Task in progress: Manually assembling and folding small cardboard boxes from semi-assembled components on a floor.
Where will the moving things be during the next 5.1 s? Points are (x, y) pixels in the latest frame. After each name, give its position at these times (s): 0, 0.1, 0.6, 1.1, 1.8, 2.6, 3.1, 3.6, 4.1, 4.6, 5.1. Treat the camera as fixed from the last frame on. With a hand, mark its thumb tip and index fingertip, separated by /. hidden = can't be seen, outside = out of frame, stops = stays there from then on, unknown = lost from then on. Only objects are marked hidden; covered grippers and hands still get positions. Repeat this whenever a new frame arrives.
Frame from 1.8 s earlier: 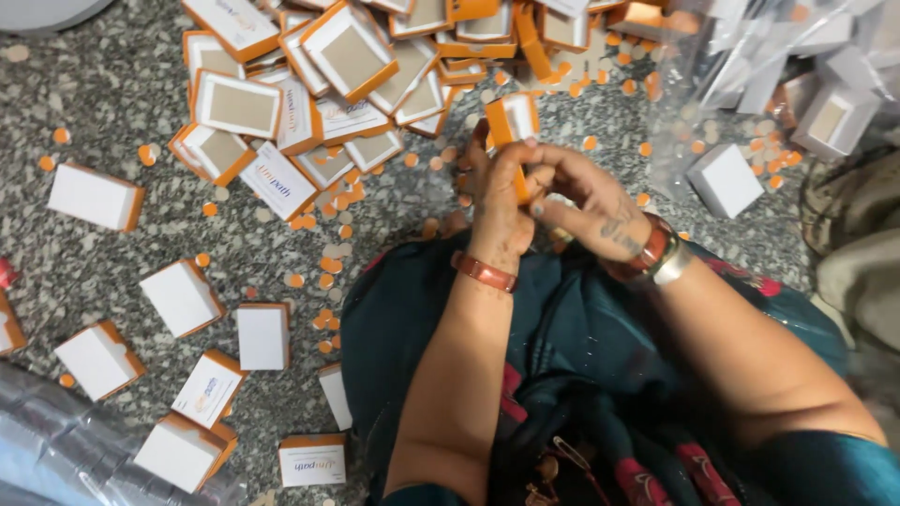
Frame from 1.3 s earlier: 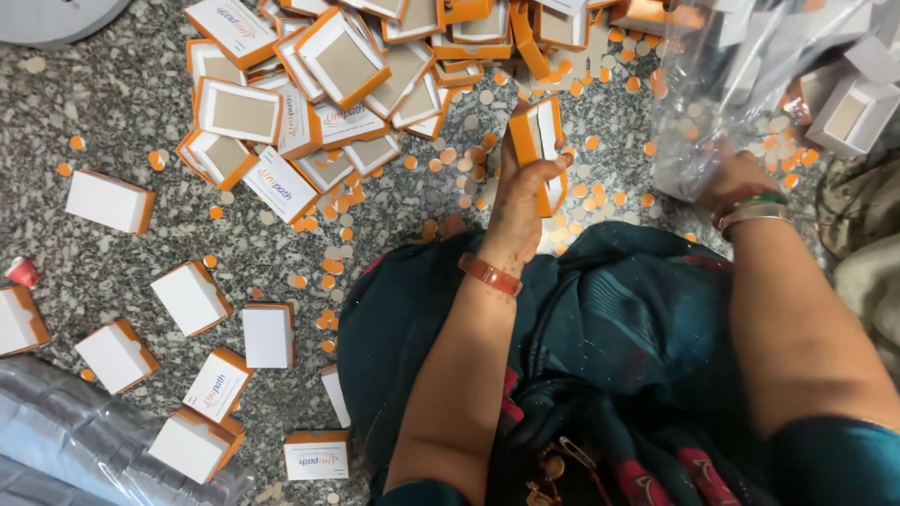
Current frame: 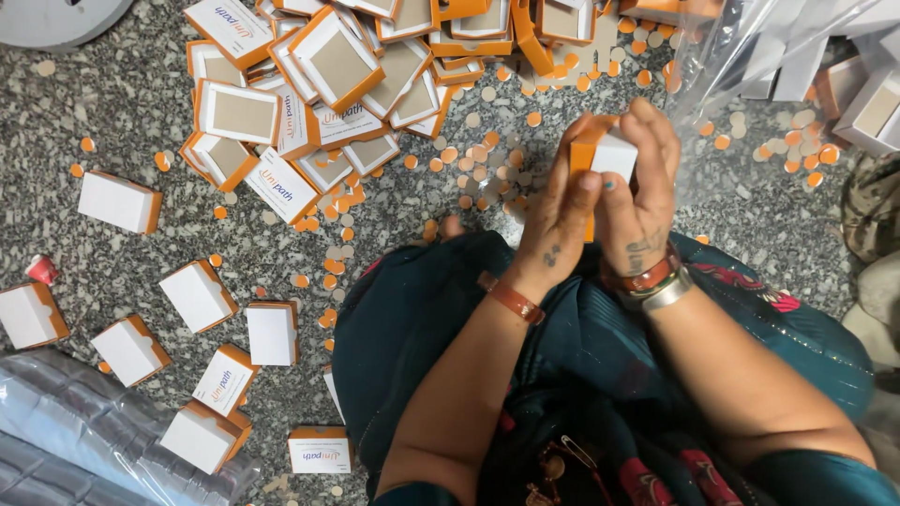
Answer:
orange printed box lid: (585, 166) (583, 160) (582, 184) (584, 192) (548, 191) (297, 239) (260, 248) stops
white box tray: (613, 160) (611, 165) (610, 195) (608, 198) (576, 189) (309, 242) (256, 248) stops
assembled white and orange box: (120, 202) (120, 202) (120, 202) (120, 202) (120, 202) (120, 202) (90, 177) (168, 281) (188, 308) stops
clear plastic bag of white trays: (780, 49) (780, 49) (780, 49) (780, 49) (780, 49) (780, 49) (780, 49) (780, 49) (780, 49) outside (737, 46)
left hand: (583, 174)/(582, 114) (591, 179)/(587, 118) (570, 171)/(579, 141) (558, 176)/(578, 147) (544, 169)/(556, 131) (333, 255)/(273, 200) (210, 181)/(148, 151) (242, 273)/(204, 266) (447, 99)/(411, 35) (615, 172)/(603, 111) (559, 139)/(510, 89)
right hand: (604, 178)/(626, 120) (603, 186)/(616, 127) (622, 185)/(620, 132) (610, 188)/(616, 135) (639, 174)/(596, 131) (530, 225)/(541, 163) (555, 250)/(535, 191) (562, 235)/(544, 172) (783, 57)/(776, 63) (809, 22)/(796, 28) (607, 136)/(629, 128)

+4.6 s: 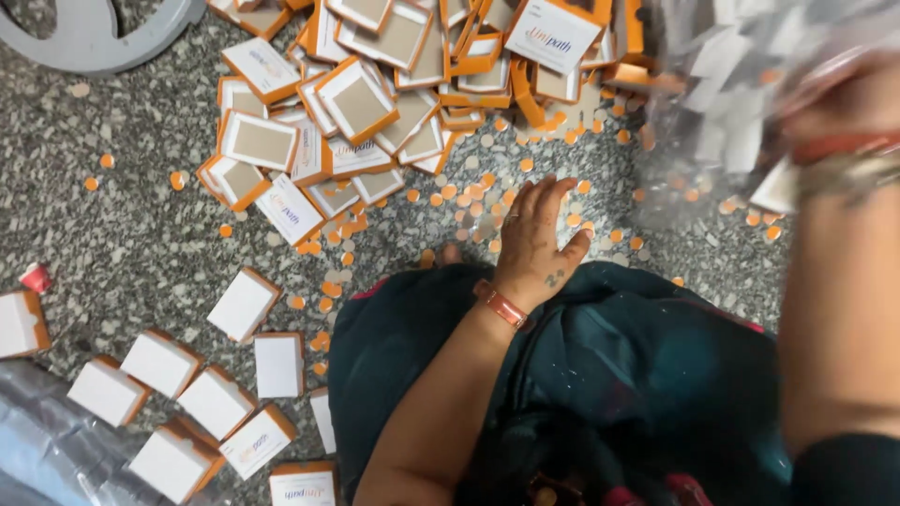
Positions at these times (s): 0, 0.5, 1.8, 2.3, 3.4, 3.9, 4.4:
clear plastic bag of white trays: (752, 91) (676, 137) (655, 192) stops
orange printed box lid: hidden hidden (505, 271) (532, 248) (541, 232) (520, 258) (528, 261)
white box tray: hidden hidden (603, 302) (589, 264) (565, 238) (540, 243) (540, 255)
left hand: (585, 235)/(570, 181) (532, 203)/(486, 157) (486, 247)/(472, 180) (515, 208)/(498, 185) (546, 254)/(550, 199) (542, 252)/(532, 205) (546, 241)/(534, 204)
right hand: (753, 107)/(742, 111) (579, 200)/(600, 192) (610, 249)/(636, 225) (576, 283)/(610, 222) (545, 294)/(571, 236) (522, 297)/(545, 236) (517, 302)/(546, 214)

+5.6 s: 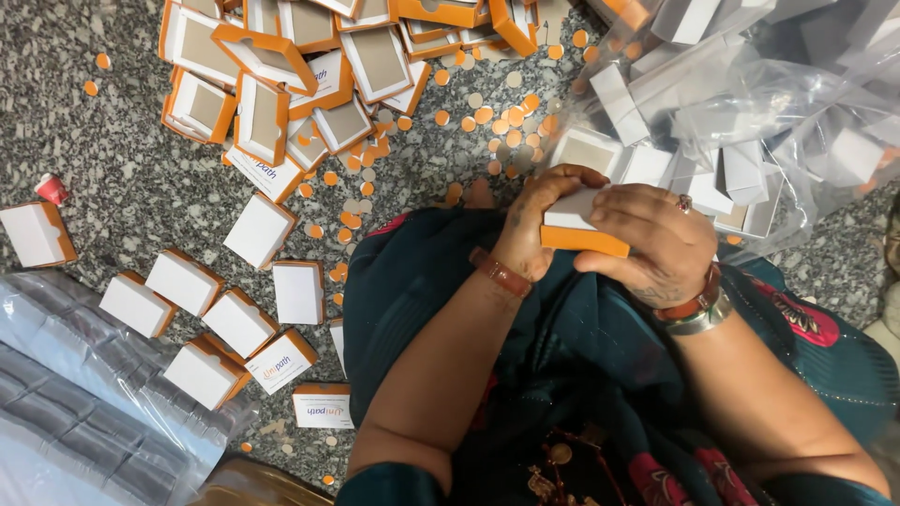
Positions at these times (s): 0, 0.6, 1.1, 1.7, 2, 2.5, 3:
orange printed box lid: (582, 239) (360, 286) (209, 319) stops
white box tray: (579, 212) (354, 276) (201, 320) stops
orange printed box lid: hidden hidden hidden (582, 172) (641, 205) (595, 180) (620, 200)
white box tray: hidden (559, 196) (575, 191) (642, 204) (635, 193) (619, 202) (643, 205)
left hand: (566, 182)/(592, 176) (290, 248)/(261, 205) (394, 151)/(398, 119) (534, 177)/(544, 132) (654, 264)/(636, 134) (604, 169)/(604, 109) (604, 208)/(630, 138)
right hand: (573, 267)/(600, 218) (564, 206)/(578, 153) (548, 230)/(574, 205) (674, 152)/(619, 130) (630, 192)/(594, 151) (634, 197)/(654, 121) (635, 238)/(660, 157)

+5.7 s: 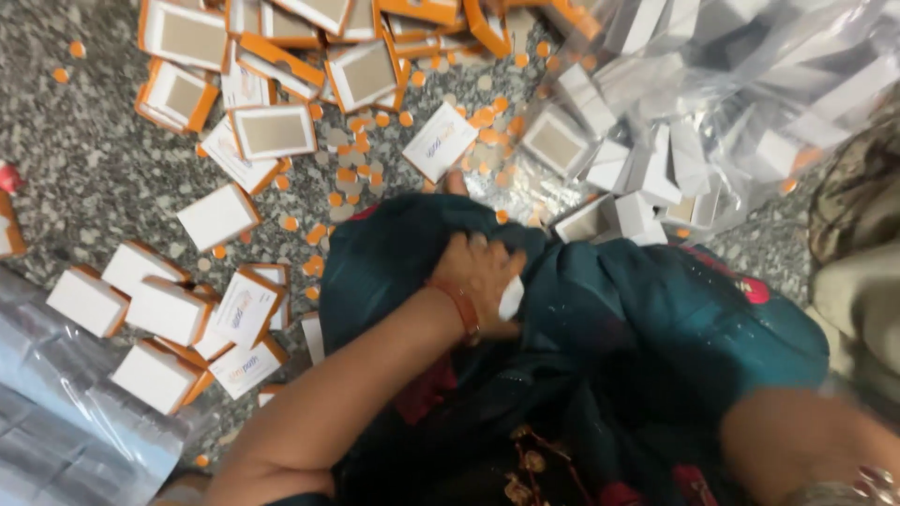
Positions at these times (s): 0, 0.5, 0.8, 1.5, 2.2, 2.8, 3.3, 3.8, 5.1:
orange printed box lid: hidden (517, 177) (523, 174) (559, 170) (581, 197) (579, 189) (289, 199) (269, 234) (269, 234)
white box tray: (585, 219) (585, 222) (585, 224) (585, 229) (602, 202) (600, 181) (277, 195) (263, 234) (263, 234)
orange printed box lid: (440, 141) (440, 141) (440, 141) (440, 141) (440, 141) (440, 141) (440, 141) (468, 133) (563, 183)
white box tray: hidden hidden hidden hidden hidden hidden (604, 219) hidden (597, 182)
left hand: (526, 315)/(523, 247) (510, 171)/(506, 101) (497, 144)/(512, 105) (529, 159)/(542, 128) (578, 182)/(595, 139) (597, 216)/(593, 138) (321, 199)/(252, 154) (479, 174)/(472, 107) (588, 191)/(565, 116)

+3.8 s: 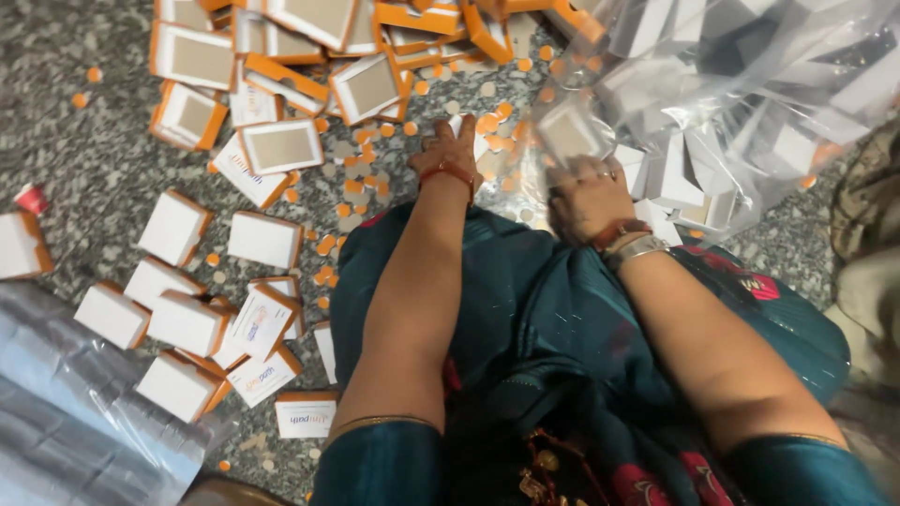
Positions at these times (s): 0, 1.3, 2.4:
orange printed box lid: (461, 138) (552, 188) (491, 167)
white box tray: hidden (587, 187) (538, 165)
left hand: (474, 178)/(467, 112) (575, 195)/(554, 122) (484, 142)/(539, 128)
right hand: (555, 201)/(550, 172) (586, 223)/(610, 149) (558, 223)/(559, 174)

